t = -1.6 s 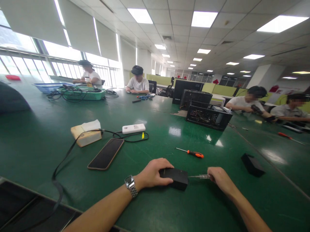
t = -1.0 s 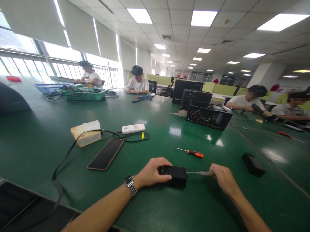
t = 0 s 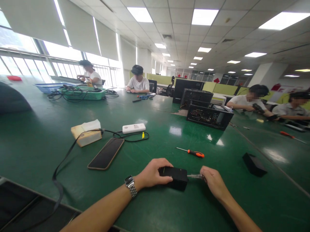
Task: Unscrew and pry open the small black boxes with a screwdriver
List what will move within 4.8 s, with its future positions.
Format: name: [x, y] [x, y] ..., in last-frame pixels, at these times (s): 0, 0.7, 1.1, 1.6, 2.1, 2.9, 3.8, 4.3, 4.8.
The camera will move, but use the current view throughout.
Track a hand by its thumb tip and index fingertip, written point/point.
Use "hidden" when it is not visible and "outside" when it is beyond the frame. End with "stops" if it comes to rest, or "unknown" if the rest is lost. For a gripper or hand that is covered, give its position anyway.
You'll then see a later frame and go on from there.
small black box: [174, 177] [179, 178] [180, 177] [181, 176] [180, 176] [181, 175] stops
clear-handled screwdriver: [199, 177] [201, 181] [200, 181] [199, 184] [199, 183] [199, 181] stops
left hand: [173, 180]/[173, 171] [177, 183]/[178, 171] [177, 183]/[181, 163] [175, 184]/[176, 156] [175, 182]/[174, 168] [178, 178]/[174, 167] [179, 180]/[176, 169] stops
right hand: [203, 170]/[205, 180] [202, 174]/[206, 185] [201, 175]/[205, 187] [200, 178]/[198, 184] [198, 172]/[196, 178] [197, 171]/[202, 182] [201, 161]/[197, 170] [202, 158]/[196, 168] [203, 163]/[200, 174]

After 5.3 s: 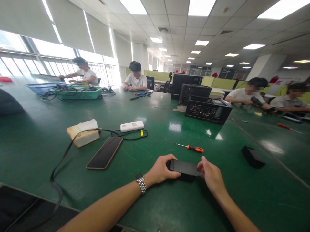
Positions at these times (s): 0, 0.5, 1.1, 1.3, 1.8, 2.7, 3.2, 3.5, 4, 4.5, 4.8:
small black box: [183, 169] [188, 164] [188, 165] [189, 165] [189, 164] [189, 165] [188, 165] [189, 163] [188, 166] [185, 165] [185, 166]
clear-handled screwdriver: [201, 175] [205, 171] [204, 171] [205, 170] [208, 169] [206, 169] [205, 171] [204, 171] [207, 173] [202, 167] [203, 169]
left hand: [180, 174]/[178, 165] [183, 169]/[182, 160] [185, 170]/[184, 161] [186, 170]/[184, 161] [186, 170]/[184, 161] [187, 171]/[184, 162] [186, 170]/[183, 162] [186, 170]/[183, 162] [187, 167]/[181, 163] [182, 162]/[179, 158] [181, 168]/[180, 160]
right hand: [202, 157]/[199, 170] [206, 153]/[202, 164] [205, 154]/[198, 160] [204, 153]/[197, 162] [213, 151]/[207, 162] [210, 153]/[207, 165] [206, 154]/[202, 164] [205, 155]/[202, 166] [204, 153]/[203, 168] [203, 166]/[204, 165] [203, 161]/[201, 165]

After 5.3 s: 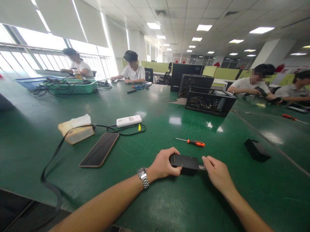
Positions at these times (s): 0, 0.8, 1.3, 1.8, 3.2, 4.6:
clear-handled screwdriver: [202, 168] [202, 169] [201, 170] [225, 188] [197, 189] [203, 187]
left hand: [180, 170]/[179, 159] [181, 170]/[179, 159] [182, 168]/[178, 158] [183, 167]/[179, 157] [186, 169]/[183, 158] [189, 180]/[185, 157]
right hand: [203, 158]/[210, 170] [203, 158]/[210, 174] [203, 171]/[202, 181] [223, 184]/[223, 200] [195, 179]/[195, 195] [193, 178]/[202, 195]

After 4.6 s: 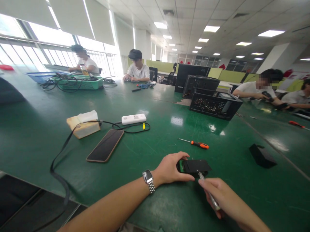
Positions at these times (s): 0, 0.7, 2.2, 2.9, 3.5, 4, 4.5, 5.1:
small black box: [194, 168] [194, 171] [253, 152] [249, 151] [253, 150] stops
small black box: [263, 156] [263, 156] hidden hidden hidden [222, 142] [178, 158] [179, 158]
clear-handled screwdriver: [208, 189] hidden [226, 192] stops
orange and black screwdriver: [195, 143] [195, 143] [195, 143] [195, 143] [195, 143] [195, 143] [195, 143] [204, 137]
left hand: [193, 181]/[190, 159] [190, 184]/[189, 156] [183, 159]/[181, 148] [183, 160]/[182, 151] [182, 159]/[182, 153] [183, 161]/[181, 147] [181, 163]/[178, 151] [180, 163]/[178, 152]
right hand: [197, 179]/[206, 197] [206, 178]/[207, 171] [246, 147]/[251, 152] [243, 147]/[249, 146] unknown

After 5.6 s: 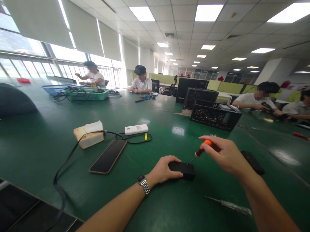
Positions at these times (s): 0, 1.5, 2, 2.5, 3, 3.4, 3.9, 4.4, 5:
small black box: [182, 170] [183, 171] [183, 171] [183, 171] [183, 171] [183, 171] [179, 168] [178, 168] [181, 177]
clear-handled screwdriver: [230, 205] [230, 205] [230, 205] [230, 205] [230, 205] [230, 205] [230, 205] [229, 207] [219, 187]
orange and black screwdriver: [200, 151] [195, 157] [192, 158] [192, 158] [202, 152] [199, 153] [201, 157] [195, 168] [195, 168]
left hand: [183, 177]/[181, 164] [181, 177]/[183, 164] [182, 177]/[183, 164] [182, 177]/[183, 164] [181, 177]/[183, 164] [182, 177]/[183, 164] [178, 173]/[178, 161] [177, 175]/[178, 163] [177, 183]/[182, 170]
right hand: [204, 146]/[201, 143] [198, 149]/[204, 155] [203, 154]/[196, 143] [202, 150]/[197, 146] [211, 144]/[209, 142] [209, 147]/[205, 144] [211, 161]/[212, 160] [230, 208]/[229, 204] [220, 189]/[216, 191]

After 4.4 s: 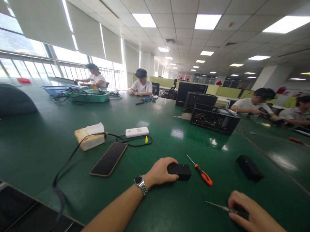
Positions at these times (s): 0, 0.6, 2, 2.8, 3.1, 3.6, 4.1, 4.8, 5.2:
small black box: [179, 171] [182, 181] [186, 185] [189, 187] [190, 188] [192, 187] stops
clear-handled screwdriver: [230, 210] [220, 190] [222, 196] [217, 198] [216, 199] [211, 194] [215, 196] stops
left hand: [178, 178]/[179, 166] [178, 187]/[183, 174] [185, 194]/[187, 179] [187, 196]/[189, 180] [188, 198]/[191, 181] [191, 197]/[194, 180] [183, 196]/[183, 177] stops
right hand: [230, 212]/[229, 208] [220, 193]/[217, 195] [224, 206]/[220, 200] [218, 207]/[213, 200] [215, 203]/[212, 202] [211, 196]/[209, 199] [234, 213]/[240, 189] [220, 207]/[215, 198] [214, 200]/[217, 181]

